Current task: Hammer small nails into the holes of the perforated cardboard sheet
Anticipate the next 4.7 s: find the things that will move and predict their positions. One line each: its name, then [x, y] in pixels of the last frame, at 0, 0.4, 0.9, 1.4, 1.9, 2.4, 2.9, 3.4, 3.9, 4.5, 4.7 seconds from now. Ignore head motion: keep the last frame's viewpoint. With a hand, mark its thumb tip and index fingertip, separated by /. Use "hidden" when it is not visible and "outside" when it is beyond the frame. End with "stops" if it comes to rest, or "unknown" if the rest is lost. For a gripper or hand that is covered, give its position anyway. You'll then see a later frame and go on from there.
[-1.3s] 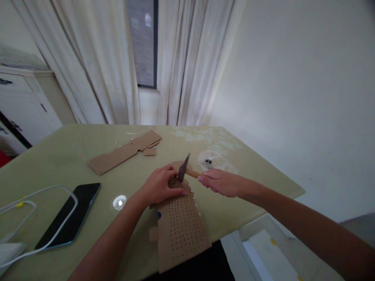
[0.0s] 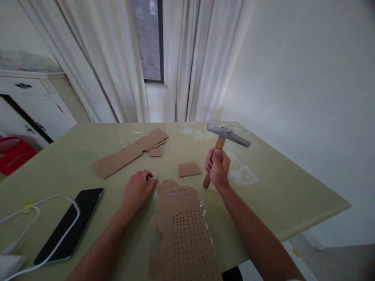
hammer with wooden handle: [218, 148] [226, 155] [217, 152] [190, 159] [190, 162] [190, 163] [199, 153] [226, 151] [215, 163] [211, 162] [213, 166]
right hand: [217, 147]/[211, 158] [224, 154]/[217, 163] [208, 156]/[210, 170] [187, 166]/[192, 174] [185, 168]/[191, 176] [184, 168]/[191, 176] [197, 158]/[197, 167] [214, 153]/[214, 159] [213, 147]/[210, 162] [202, 159]/[204, 164] [209, 153]/[202, 161]

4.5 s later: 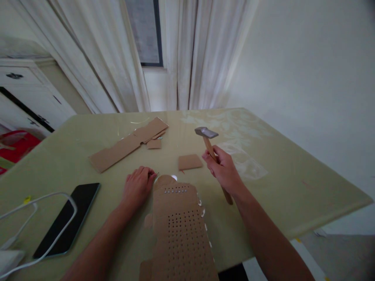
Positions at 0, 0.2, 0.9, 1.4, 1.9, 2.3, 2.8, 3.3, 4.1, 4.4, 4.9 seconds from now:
hammer with wooden handle: [213, 156] [215, 162] [217, 154] [222, 150] [223, 164] [250, 194] [237, 180] [225, 188] [226, 184] [225, 186] [224, 187]
small nail: [158, 173] [158, 173] [158, 173] [158, 173] [158, 173] [158, 173] [158, 172] [158, 173] [151, 166] [151, 165] [198, 182]
left hand: [153, 175]/[152, 177] [153, 175]/[152, 177] [154, 174]/[153, 177] [153, 174]/[152, 177] [153, 174]/[152, 177] [153, 174]/[152, 177] [153, 174]/[153, 177] [153, 174]/[153, 177] [148, 167]/[148, 164] [146, 160]/[147, 159] [199, 180]/[198, 182]
right hand: [202, 153]/[206, 158] [211, 147]/[202, 155] [206, 153]/[213, 161] [214, 150]/[214, 150] [209, 153]/[214, 158] [254, 189]/[233, 184] [227, 138]/[225, 152] [204, 151]/[198, 164] [211, 146]/[203, 158] [211, 145]/[206, 157] [215, 145]/[207, 152]

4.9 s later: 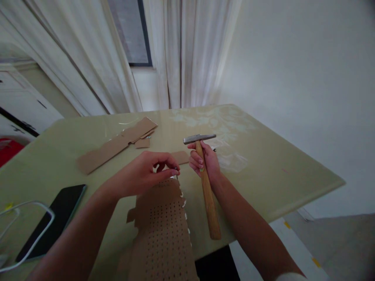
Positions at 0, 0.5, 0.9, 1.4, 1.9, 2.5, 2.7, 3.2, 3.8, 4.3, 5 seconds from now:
hammer with wooden handle: [206, 180] [204, 181] [204, 180] [203, 179] [203, 179] [203, 180] [203, 180] [203, 180] [203, 178] [217, 186] [188, 172]
small nail: [177, 176] [172, 181] [172, 181] [172, 182] [172, 181] [171, 181] [171, 181] [171, 182] [173, 181] [176, 185] [174, 186]
left hand: [178, 173]/[178, 175] [171, 177]/[172, 180] [170, 177]/[176, 180] [170, 177]/[175, 182] [169, 177]/[175, 182] [169, 178]/[175, 182] [169, 178]/[175, 182] [169, 178]/[176, 182] [171, 180]/[175, 183] [174, 185]/[176, 186] [173, 187]/[173, 187]
right hand: [198, 140]/[189, 147] [198, 141]/[189, 148] [198, 141]/[190, 148] [199, 141]/[191, 148] [198, 141]/[190, 148] [198, 142]/[191, 148] [198, 141]/[191, 148] [198, 141]/[191, 148] [198, 139]/[191, 149] [192, 158]/[191, 175] [181, 174]/[187, 189]

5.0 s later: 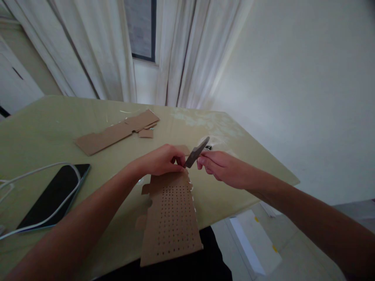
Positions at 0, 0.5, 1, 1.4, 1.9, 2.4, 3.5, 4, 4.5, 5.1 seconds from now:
hammer with wooden handle: [203, 155] [204, 153] [206, 146] [209, 143] [205, 145] [203, 146] [202, 150] [205, 146] [202, 150] [234, 135]
left hand: [184, 169]/[183, 170] [185, 170]/[183, 171] [184, 172]/[184, 171] [184, 172]/[183, 172] [184, 173]/[182, 173] [184, 173]/[183, 173] [185, 173]/[184, 172] [181, 186]/[185, 169] [183, 182]/[186, 170] [174, 173]/[169, 164]
right hand: [198, 156]/[201, 169] [198, 155]/[201, 167] [198, 152]/[200, 164] [201, 148]/[202, 161] [198, 149]/[199, 163] [196, 150]/[199, 164] [196, 153]/[199, 167] [199, 150]/[201, 164] [197, 155]/[197, 168] [243, 114]/[226, 127]

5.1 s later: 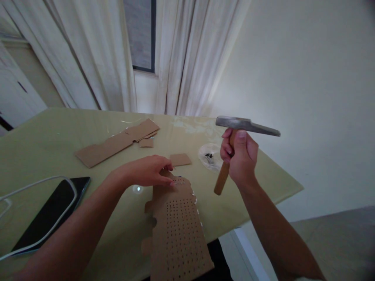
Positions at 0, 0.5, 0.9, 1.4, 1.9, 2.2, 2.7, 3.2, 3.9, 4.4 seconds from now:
hammer with wooden handle: [233, 146] [214, 137] [203, 132] [193, 128] [193, 127] [193, 127] [193, 127] [192, 127] [210, 121] [178, 119]
perforated cardboard sheet: [178, 227] [180, 203] [180, 199] stops
left hand: [175, 184]/[170, 174] [169, 181]/[164, 175] [178, 177]/[173, 177] [178, 178]/[171, 180] [177, 178]/[171, 180] [177, 178]/[171, 179] [178, 178]/[171, 179] [178, 177]/[170, 179] [184, 150]/[180, 149] [178, 137]/[170, 154]

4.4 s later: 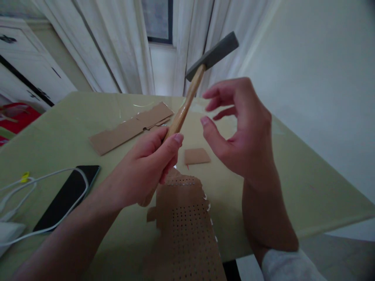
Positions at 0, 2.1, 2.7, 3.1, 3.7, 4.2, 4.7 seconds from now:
hammer with wooden handle: [187, 105] [208, 135] [226, 135] [212, 136] [213, 137] [257, 115] [209, 129]
perforated cardboard sheet: [185, 227] [192, 225] [193, 224] [193, 225] [192, 225] [189, 224] [188, 221]
left hand: [186, 135]/[174, 158] [184, 171]/[184, 174] [180, 173]/[182, 173] [181, 173]/[183, 173] [181, 173]/[183, 173] [188, 178]/[184, 177] [188, 184]/[184, 180]
right hand: [199, 119]/[195, 110] [173, 138]/[190, 169] [187, 138]/[205, 165] [187, 138]/[209, 161] [187, 141]/[210, 165] [220, 110]/[233, 138] [195, 128]/[202, 141]

